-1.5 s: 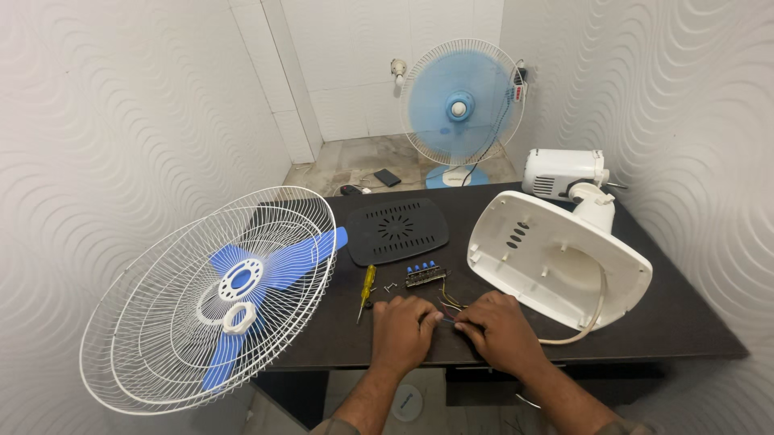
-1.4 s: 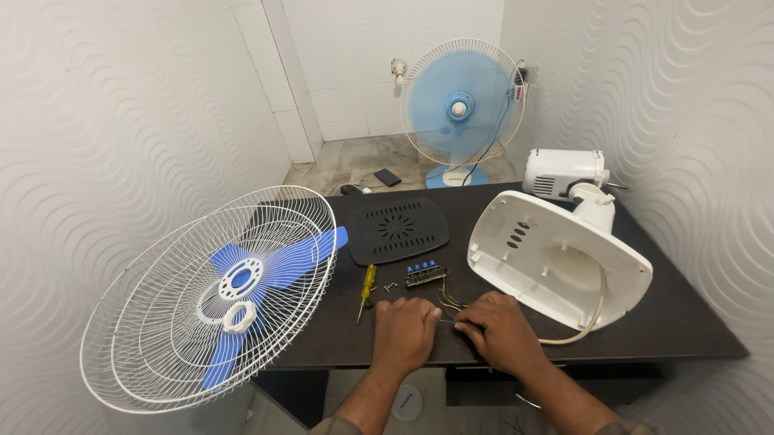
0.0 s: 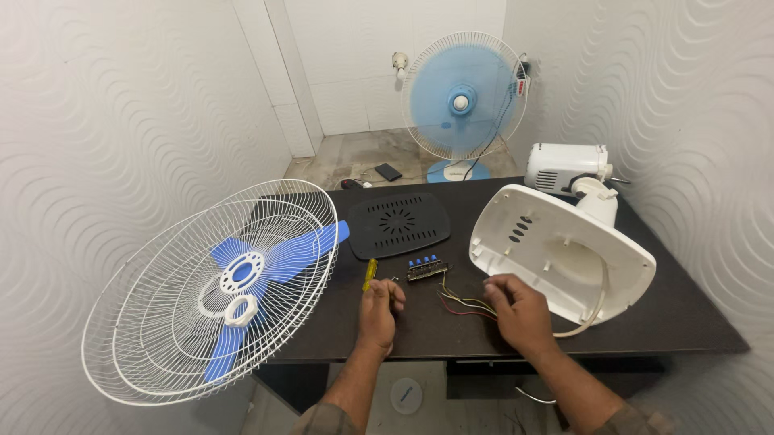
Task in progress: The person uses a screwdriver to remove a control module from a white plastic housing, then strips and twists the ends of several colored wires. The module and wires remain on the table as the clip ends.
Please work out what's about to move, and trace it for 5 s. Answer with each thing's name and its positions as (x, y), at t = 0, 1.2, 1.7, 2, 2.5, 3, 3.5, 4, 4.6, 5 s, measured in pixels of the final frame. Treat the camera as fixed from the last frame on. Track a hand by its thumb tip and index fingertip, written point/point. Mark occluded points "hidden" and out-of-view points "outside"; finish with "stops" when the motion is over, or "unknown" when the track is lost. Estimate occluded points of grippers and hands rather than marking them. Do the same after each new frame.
bundle of colored wires: (467, 304) (450, 297) stops
left hand: (373, 281)/(398, 304) (437, 307)/(433, 303) (425, 297)/(429, 302) (423, 296)/(419, 308) (434, 305)/(419, 284) (433, 308)/(433, 295) (431, 303)/(423, 306) (425, 295)/(414, 314) (433, 303)/(428, 303) (426, 293)/(419, 305)
right hand: (487, 289)/(486, 284) (460, 309)/(462, 309) (462, 308)/(468, 315) stops

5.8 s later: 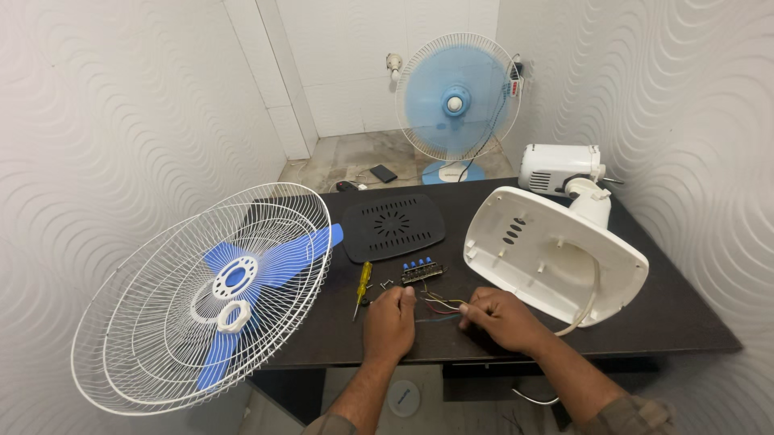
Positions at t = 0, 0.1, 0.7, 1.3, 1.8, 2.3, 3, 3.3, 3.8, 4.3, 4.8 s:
left hand: (412, 286)/(405, 308) (412, 288)/(408, 302) (435, 311)/(414, 277) (429, 307)/(427, 301) (423, 299)/(417, 303) (417, 291)/(405, 316) (426, 306)/(421, 304) (422, 296)/(416, 301) (406, 288)/(406, 300) (437, 318)/(421, 310) (417, 296)/(411, 301)

